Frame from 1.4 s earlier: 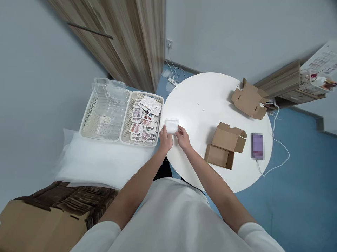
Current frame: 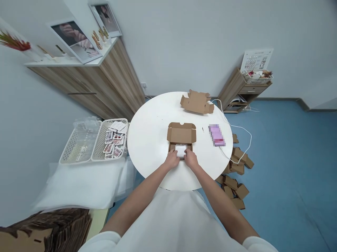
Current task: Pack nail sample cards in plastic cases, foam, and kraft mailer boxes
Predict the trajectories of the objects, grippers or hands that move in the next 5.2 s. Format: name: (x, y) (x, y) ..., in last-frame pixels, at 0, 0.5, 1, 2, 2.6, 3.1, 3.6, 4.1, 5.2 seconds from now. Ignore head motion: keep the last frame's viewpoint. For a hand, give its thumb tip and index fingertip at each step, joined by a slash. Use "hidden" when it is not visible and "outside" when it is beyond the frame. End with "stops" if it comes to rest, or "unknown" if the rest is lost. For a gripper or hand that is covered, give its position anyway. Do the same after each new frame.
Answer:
kraft mailer box: (181, 144) (181, 144) (180, 144) (180, 152) (181, 150) (180, 149) (180, 148) (179, 144) (183, 158)
left hand: (178, 158)/(178, 153) (166, 135)/(168, 136) (162, 137)/(169, 139) (171, 157)/(168, 151) (172, 151)/(170, 145) (171, 151)/(170, 144) (172, 156)/(171, 144) (171, 147)/(169, 139) (173, 166)/(170, 163)
right hand: (186, 156)/(184, 153) (200, 134)/(197, 136) (196, 142)/(192, 136) (192, 157)/(193, 151) (194, 145)/(192, 148) (192, 143)/(190, 149) (192, 143)/(189, 144) (190, 140)/(190, 138) (194, 169)/(195, 164)

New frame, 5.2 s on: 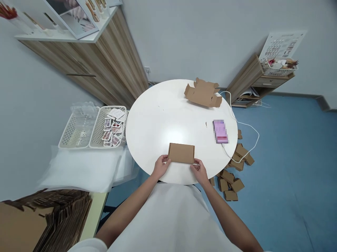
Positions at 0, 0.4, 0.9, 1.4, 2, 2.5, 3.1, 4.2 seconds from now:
kraft mailer box: (182, 153) (181, 153) (178, 168) (192, 173) (259, 186) (276, 175) hidden hidden
left hand: (170, 160)/(168, 156) (173, 160)/(171, 150) (170, 172)/(167, 161) (185, 170)/(182, 160) (259, 185)/(251, 170) (259, 183)/(254, 173) (204, 172)/(201, 165) (119, 167)/(119, 163)
right hand: (192, 166)/(193, 160) (190, 164)/(194, 156) (183, 184)/(188, 176) (199, 189)/(205, 178) (268, 204)/(276, 198) (269, 196)/(273, 189) (220, 171)/(217, 165) (132, 161)/(133, 159)

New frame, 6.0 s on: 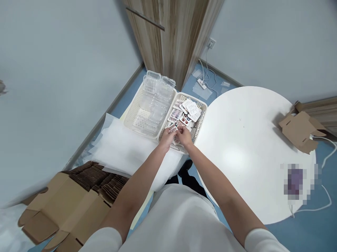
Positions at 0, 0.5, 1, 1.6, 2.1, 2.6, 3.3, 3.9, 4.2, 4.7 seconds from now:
pink nail sample card: (173, 131) (182, 134) (231, 175) (263, 206) (260, 206) (261, 207) (267, 202) (268, 202) (268, 203) (257, 200)
left hand: (176, 132)/(173, 127) (177, 135)/(170, 126) (228, 173)/(222, 165) (264, 205)/(256, 193) (258, 201)/(256, 194) (258, 199)/(254, 193) (263, 211)/(257, 203) (265, 212)/(258, 204) (264, 203)/(256, 195) (256, 204)/(252, 194)
right hand: (177, 131)/(177, 129) (188, 139)/(191, 136) (242, 187)/(238, 181) (270, 221)/(272, 200) (266, 222)/(263, 207) (271, 223)/(267, 213) (282, 206)/(274, 198) (281, 213)/(273, 203) (282, 214)/(275, 206) (261, 214)/(259, 202)

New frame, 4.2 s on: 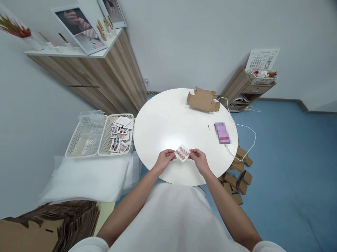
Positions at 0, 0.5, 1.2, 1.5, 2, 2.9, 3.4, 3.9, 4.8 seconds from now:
pink nail sample card: (182, 153) (174, 155) (174, 157) (162, 155) (144, 140) (144, 136) stops
left hand: (176, 153)/(176, 153) (170, 157)/(173, 154) (171, 163)/(166, 151) (160, 161)/(156, 151) (142, 145)/(141, 137) (145, 144)/(139, 136) (144, 144)/(139, 136) (144, 145)/(139, 137) (85, 163)/(82, 156)
right hand: (190, 154)/(190, 153) (178, 162)/(179, 156) (179, 165)/(177, 150) (166, 162)/(165, 147) (147, 144)/(149, 135) (147, 141)/(150, 133) (146, 141)/(150, 134) (148, 142)/(151, 135) (104, 157)/(100, 153)

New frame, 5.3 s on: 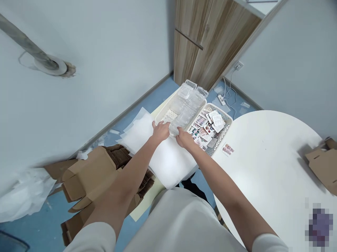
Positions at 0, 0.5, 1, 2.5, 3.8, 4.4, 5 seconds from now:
clear hinged plastic case: (173, 130) (175, 130) (181, 136) (281, 248) outside outside outside
left hand: (165, 132)/(171, 125) (165, 131)/(170, 122) (179, 136)/(180, 130) outside/(285, 245) outside outside outside
right hand: (177, 137)/(177, 129) (180, 135)/(181, 127) (194, 145)/(195, 134) outside outside outside outside

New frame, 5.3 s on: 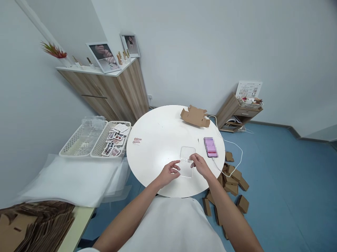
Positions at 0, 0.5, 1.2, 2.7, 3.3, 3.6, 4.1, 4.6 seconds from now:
pink nail sample card: (137, 141) (137, 141) (137, 141) (137, 141) (137, 141) (137, 142) (139, 143) (146, 145)
clear hinged plastic case: (187, 162) (181, 162) (178, 167) (179, 157) stops
left hand: (181, 174)/(180, 162) (177, 174)/(176, 163) (174, 181)/(172, 170) (168, 177)/(166, 168) (134, 150)/(134, 143) (135, 147)/(135, 137) (135, 147)/(137, 138) (143, 150)/(144, 139)
right hand: (193, 155)/(190, 159) (190, 166)/(189, 161) (184, 178)/(185, 171) (185, 169)/(186, 164) (153, 154)/(155, 147) (142, 148)/(145, 139) (141, 147)/(142, 140) (149, 150)/(151, 141)

